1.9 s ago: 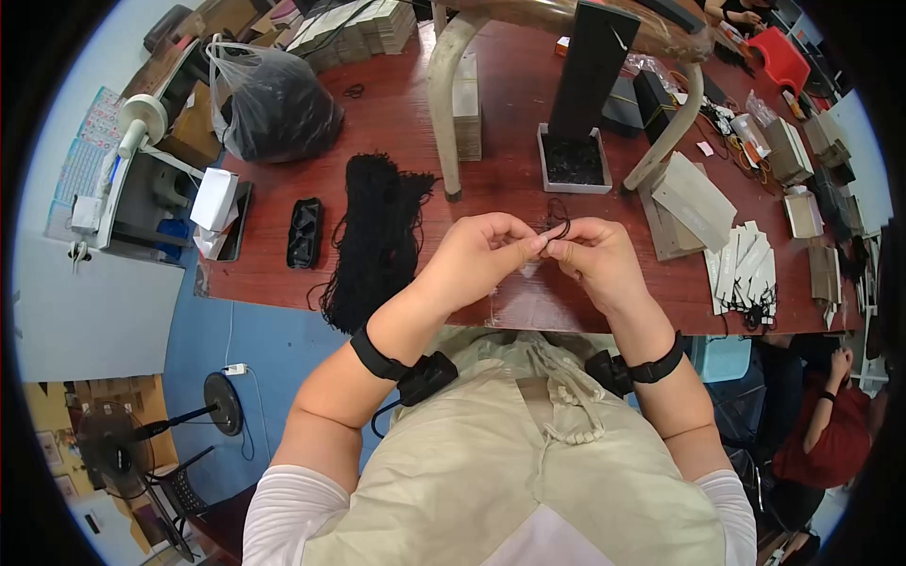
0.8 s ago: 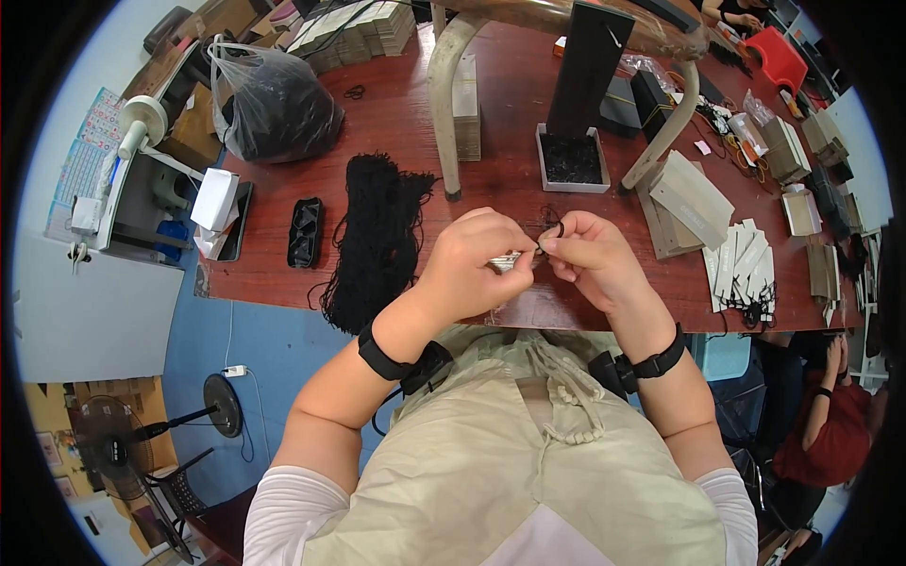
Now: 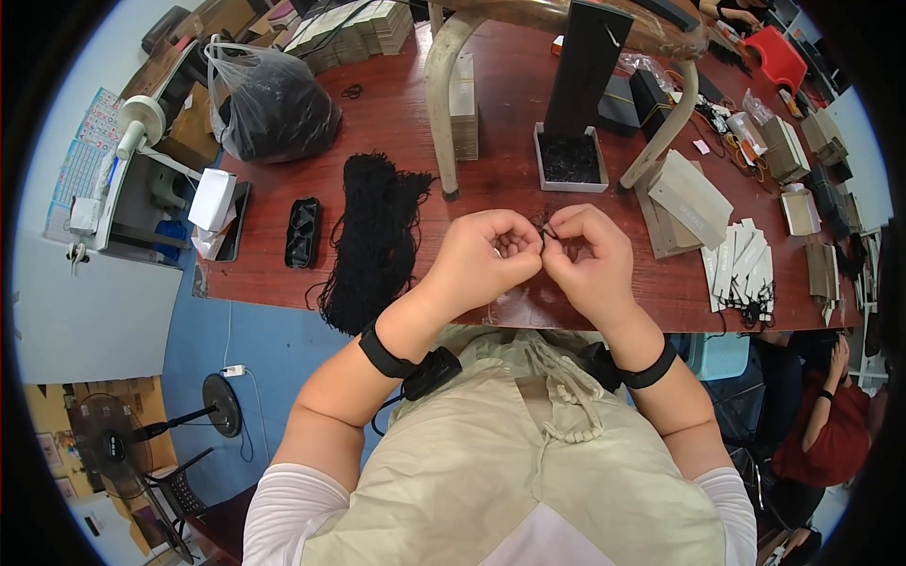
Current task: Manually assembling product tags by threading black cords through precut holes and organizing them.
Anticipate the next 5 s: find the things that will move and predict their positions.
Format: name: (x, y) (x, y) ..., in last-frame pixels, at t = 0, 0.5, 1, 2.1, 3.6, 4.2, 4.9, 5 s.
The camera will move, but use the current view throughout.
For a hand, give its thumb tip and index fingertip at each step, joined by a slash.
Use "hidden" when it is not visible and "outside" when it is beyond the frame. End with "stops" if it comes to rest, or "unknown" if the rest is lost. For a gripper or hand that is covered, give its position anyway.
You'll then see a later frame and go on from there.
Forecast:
black cord: (545, 233) (548, 236) (543, 237) (537, 254) (539, 243) (535, 242) (526, 227) (526, 225)
left hand: (531, 254)/(533, 249) (528, 239)/(542, 242) (522, 246)/(528, 242) (517, 261)/(525, 256) (503, 238)/(495, 264) (520, 264)/(531, 269) (520, 238)/(531, 255) (520, 239)/(531, 256)
right hand: (552, 238)/(563, 237) (555, 247)/(563, 240) (575, 227)/(574, 216) (554, 263)/(551, 258) (577, 253)/(575, 254) (629, 212)/(641, 183) (657, 121)/(682, 108) (649, 116)/(672, 103)

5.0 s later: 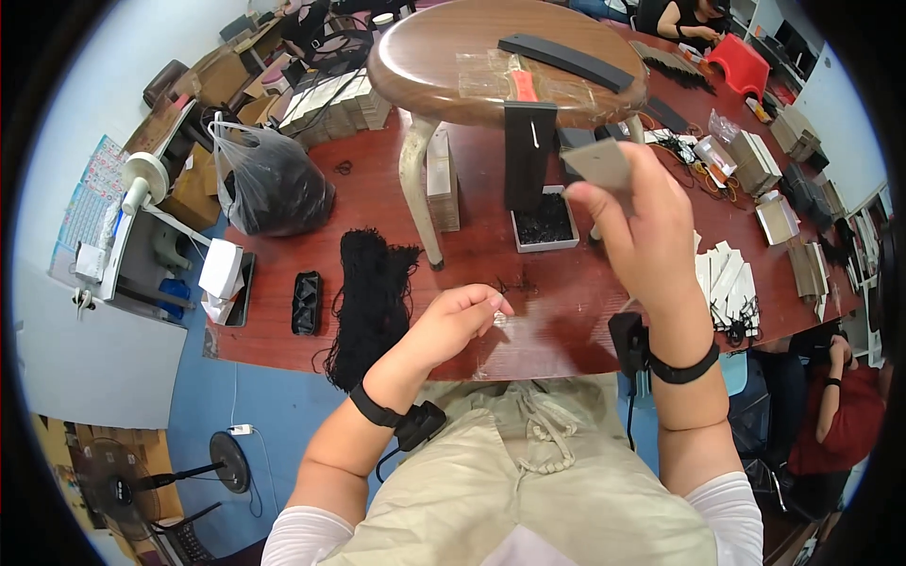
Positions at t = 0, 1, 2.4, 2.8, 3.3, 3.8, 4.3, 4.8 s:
black cord: (503, 289) (554, 185) (509, 156) (513, 169) (516, 187) (511, 199) (529, 197) (527, 263)
grey paper tag: (600, 166) (531, 172) (536, 159) (563, 163) (557, 182) (550, 183) (508, 229) (475, 273)
black paper tag: (528, 156) (528, 156) (528, 156) (532, 145) (520, 213) (551, 182) (506, 235) (508, 284)
left hand: (498, 302)/(509, 315) (517, 213)/(533, 209) (484, 192)/(495, 199) (489, 199)/(500, 206) (488, 219)/(500, 220) (493, 227)/(500, 228) (491, 254)/(504, 250) (467, 276)/(469, 268)
right hand: (588, 185)/(608, 167) (532, 188)/(529, 189) (514, 182)/(552, 160) (574, 186)/(597, 168) (530, 233)/(522, 184) (562, 221)/(552, 185) (543, 169)/(535, 172) (609, 213)/(557, 205)

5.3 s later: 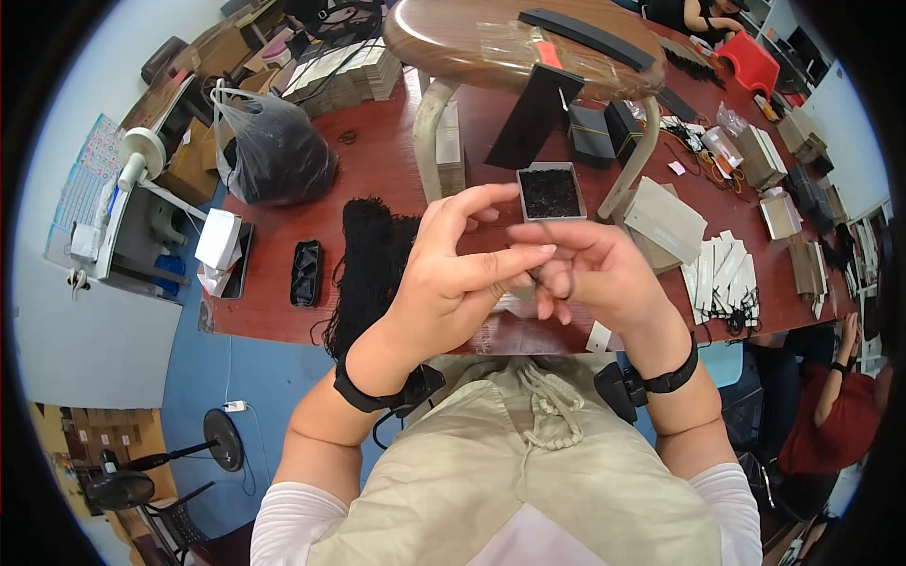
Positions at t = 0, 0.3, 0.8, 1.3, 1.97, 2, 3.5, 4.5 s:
black cord: (541, 269) (541, 271) (535, 263) (547, 274) (512, 287) (512, 288) (551, 294) (744, 303)
grey paper tag: (520, 284) (540, 315) (518, 288) (516, 288) (511, 295) (511, 295) (548, 300) (737, 261)
black paper tag: (524, 294) (522, 317) (505, 286) (507, 292) (502, 301) (502, 302) (527, 304) (745, 258)
left hand: (513, 279)/(546, 255) (521, 285)/(507, 214) (521, 311)/(528, 264) (524, 312)/(529, 270) (519, 323)/(524, 269) (518, 322)/(523, 269) (541, 319)/(551, 271) (443, 295)/(434, 293)
right hand: (553, 267)/(522, 229) (538, 266)/(533, 259) (537, 258)/(530, 253) (583, 248)/(582, 241) (515, 293)/(528, 312) (514, 293)/(528, 312) (537, 291)/(545, 312) (755, 294)/(758, 285)

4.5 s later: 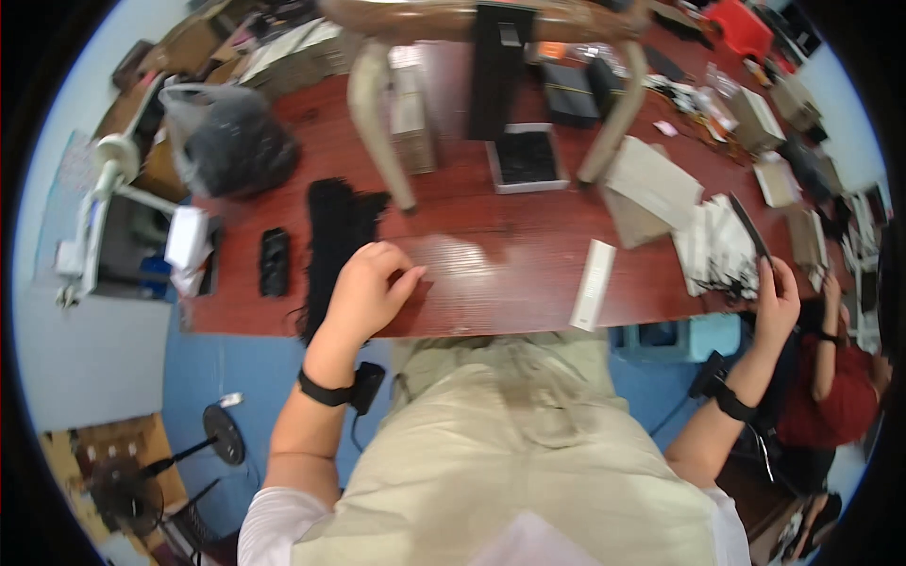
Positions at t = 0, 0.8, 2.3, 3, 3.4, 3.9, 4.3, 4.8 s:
grey paper tag: (742, 233) (754, 249) hidden hidden hidden hidden hidden hidden
black cord: hidden hidden (507, 251) (516, 256) (518, 263) (518, 251) (520, 254) (505, 225)
left hand: (419, 271)/(409, 270) (415, 259)/(406, 257) (424, 203)/(449, 214) (488, 247)/(497, 261) (489, 265)/(492, 273) (501, 253)/(504, 262) (509, 254)/(517, 257) (493, 232)/(503, 234)
right hand: (761, 270)/(764, 260) (516, 278)/(512, 266) (602, 222)/(595, 219) (538, 250)/(547, 251) (544, 250)/(558, 247) (539, 254)/(540, 245) (526, 257)/(523, 245) (511, 220)/(512, 218)

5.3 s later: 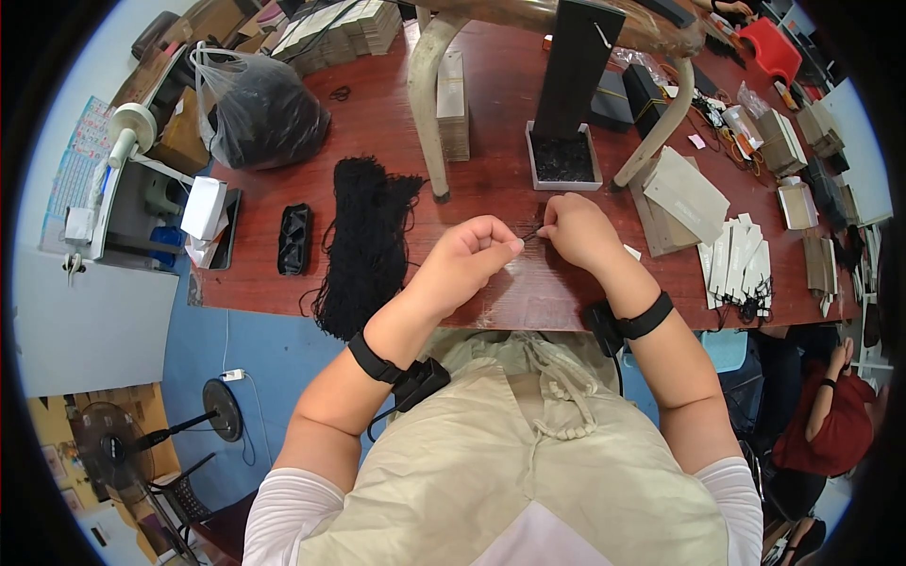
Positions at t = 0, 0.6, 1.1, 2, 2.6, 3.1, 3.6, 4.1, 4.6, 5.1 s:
black cord: (528, 236) (525, 239) (526, 240) (538, 244) (533, 242) (537, 255) (513, 258) (557, 237) (548, 232) (552, 230)
small black safety pin: hidden (564, 221) (544, 252) (540, 244) (536, 245) hidden hidden hidden hidden hidden
left hand: (516, 248)/(514, 249) (515, 251)/(514, 252) (519, 249)/(520, 250) (522, 254)/(527, 253) (521, 249)/(526, 250) (527, 261)/(532, 263) (518, 266)/(515, 260) (529, 244)/(527, 240) (527, 241)/(527, 241) (525, 251)/(530, 243)
right hand: (543, 231)/(556, 223) (569, 229)/(572, 216) (559, 243)/(562, 231) (558, 246)/(562, 226) (544, 256)/(544, 237) (540, 257)/(530, 247) (533, 276)/(533, 272) (544, 252)/(549, 248) (552, 237)/(556, 239) (552, 239)/(568, 240)

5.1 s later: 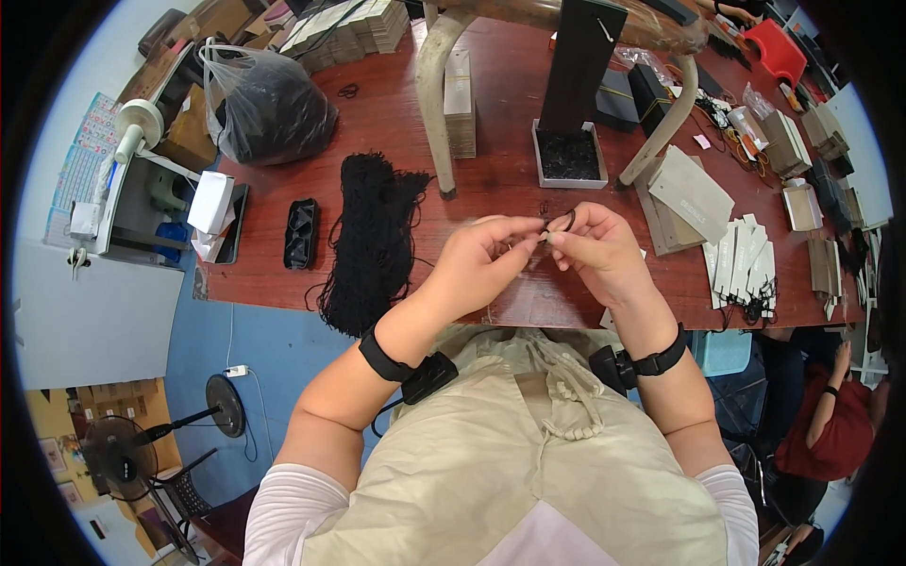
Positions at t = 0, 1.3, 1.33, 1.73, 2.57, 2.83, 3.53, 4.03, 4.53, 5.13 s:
black cord: (558, 226) (558, 232) (558, 232) (546, 231) (545, 259) (543, 261) (546, 255) (521, 282) (525, 272) (540, 254)
grey paper tag: (623, 293) (623, 293) (623, 293) (623, 293) (623, 293) (623, 293) (623, 293) (625, 301) (630, 323) (618, 86)
left hand: (531, 247)/(535, 239) (529, 242)/(540, 246) (530, 242)/(541, 246) (530, 246)/(538, 246) (526, 268)/(533, 264) (529, 263)/(532, 264) (510, 258)/(501, 264) (526, 264)/(530, 267) (521, 262)/(528, 269) (506, 268)/(528, 267)
right hand: (557, 235)/(573, 236) (552, 245)/(566, 248) (552, 246)/(565, 248) (561, 232)/(565, 225) (559, 262)/(555, 261) (557, 265)/(553, 263) (572, 260)/(567, 255) (635, 308)/(614, 276) (642, 331)/(644, 306) (589, 109)/(590, 104)

